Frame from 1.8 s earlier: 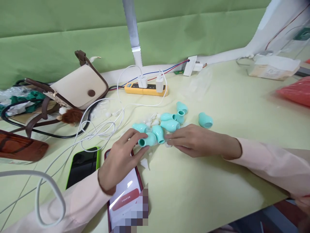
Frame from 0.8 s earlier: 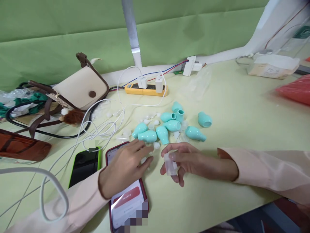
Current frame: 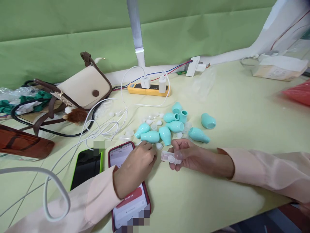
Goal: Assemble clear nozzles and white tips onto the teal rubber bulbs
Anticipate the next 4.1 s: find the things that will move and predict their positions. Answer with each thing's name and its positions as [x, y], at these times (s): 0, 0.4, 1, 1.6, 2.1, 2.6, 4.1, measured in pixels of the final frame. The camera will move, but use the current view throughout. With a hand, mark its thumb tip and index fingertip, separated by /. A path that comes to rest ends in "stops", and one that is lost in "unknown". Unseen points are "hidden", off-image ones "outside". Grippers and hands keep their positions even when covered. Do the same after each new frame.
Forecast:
clear plastic nozzle: [170, 157] [171, 159] [175, 154] [182, 176] [234, 202] [193, 195] [187, 174]
small white valve cap: hidden hidden [163, 158] [175, 182] [180, 197] [187, 216] [185, 182]
left hand: [152, 155]/[156, 161] [150, 155]/[156, 161] [164, 164]/[162, 157] [179, 189]/[174, 179] unknown
right hand: [173, 157]/[182, 154] [172, 158]/[177, 156] [178, 157]/[185, 154] [191, 189]/[181, 165] [239, 210]/[218, 188] [207, 220]/[195, 186] [189, 193]/[188, 168]

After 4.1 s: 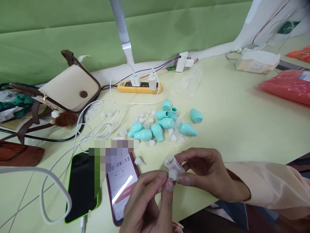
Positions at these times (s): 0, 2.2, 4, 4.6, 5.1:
clear plastic nozzle: [174, 168] [181, 193] [160, 195] [150, 184] [147, 192]
small white valve cap: [172, 175] [186, 206] hidden hidden hidden
left hand: [169, 177]/[169, 179] [186, 202]/[178, 181] [169, 195]/[156, 185] [164, 182]/[147, 183] [158, 193]/[145, 196]
right hand: [177, 183]/[175, 162] [195, 217]/[173, 182] [182, 128]/[176, 134] [179, 141]/[181, 142] [174, 141]/[173, 140]

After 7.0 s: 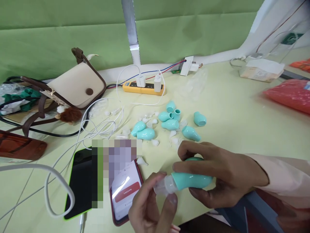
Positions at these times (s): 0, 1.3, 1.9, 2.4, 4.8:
teal rubber bulb: [192, 176] [196, 166] [195, 171] [194, 174] hidden
right hand: [192, 186]/[175, 175] [184, 173]/[190, 176] [181, 169]/[187, 173] [186, 179]/[198, 180] [152, 168]/[145, 150]

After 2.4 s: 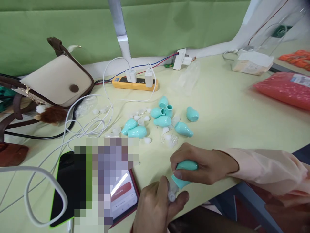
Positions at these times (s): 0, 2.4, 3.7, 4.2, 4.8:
teal rubber bulb: [185, 173] hidden [148, 216] [154, 211] [159, 208]
clear plastic nozzle: hidden hidden [164, 190] [173, 190] [178, 190]
small white valve cap: hidden hidden [167, 201] [175, 199] [180, 197]
white soft tip: hidden hidden [143, 148] [178, 182] [184, 181]
right hand: [176, 178]/[189, 179] [138, 171]/[132, 151] [145, 152]/[145, 151] [187, 191]/[187, 192] [189, 187]/[192, 194]

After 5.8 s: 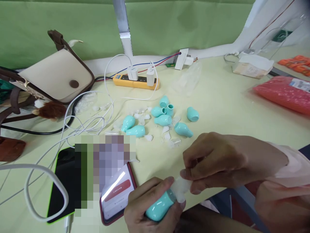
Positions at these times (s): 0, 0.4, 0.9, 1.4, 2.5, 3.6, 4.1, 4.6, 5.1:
teal rubber bulb: [159, 206] [158, 208] [152, 211] [153, 202] [160, 204] hidden [184, 92] [182, 94] [181, 93]
clear plastic nozzle: [179, 189] [177, 192] [173, 193] [162, 177] [162, 173] hidden [194, 79] [188, 85] [185, 85]
small white valve cap: [181, 197] [180, 200] [176, 204] [160, 174] [158, 169] hidden hidden hidden hidden
white soft tip: [186, 181] [183, 185] [179, 186] [166, 163] [165, 162] hidden [200, 71] [192, 80] [187, 79]
left hand: [179, 196]/[173, 183] [175, 196]/[170, 183] [179, 201]/[160, 184] [163, 184]/[159, 174] [157, 176]/[169, 170] [156, 188]/[160, 176] [156, 189]/[162, 178] [157, 190]/[162, 179] [155, 189]/[159, 179]
right hand: [194, 190]/[192, 191] [189, 195]/[189, 197] [187, 211]/[170, 192] [170, 174]/[172, 172] [164, 164]/[163, 174] unknown

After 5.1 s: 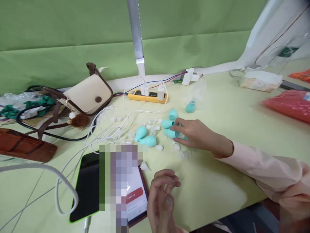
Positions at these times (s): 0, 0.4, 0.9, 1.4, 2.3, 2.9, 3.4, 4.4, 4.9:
clear plastic nozzle: [185, 154] [185, 154] [183, 155] [174, 178] [157, 179] [166, 175] [167, 178] [169, 179] [171, 180]
small white valve cap: hidden hidden hidden hidden hidden [171, 171] [170, 179] [173, 180] [174, 181]
left hand: [169, 194]/[172, 186] [170, 193]/[173, 186] [175, 193]/[176, 186] [170, 186]/[161, 173] [164, 181]/[154, 174] [170, 178]/[157, 171] [171, 180]/[156, 172] [173, 180]/[159, 171] [173, 183]/[160, 170]
right hand: [175, 138]/[172, 132] [174, 135]/[173, 134] [186, 156]/[185, 157] [181, 191]/[178, 177] [176, 149]/[183, 158] [170, 172]/[172, 180] [172, 181]/[167, 180] [174, 182]/[174, 180] [174, 187]/[174, 179]

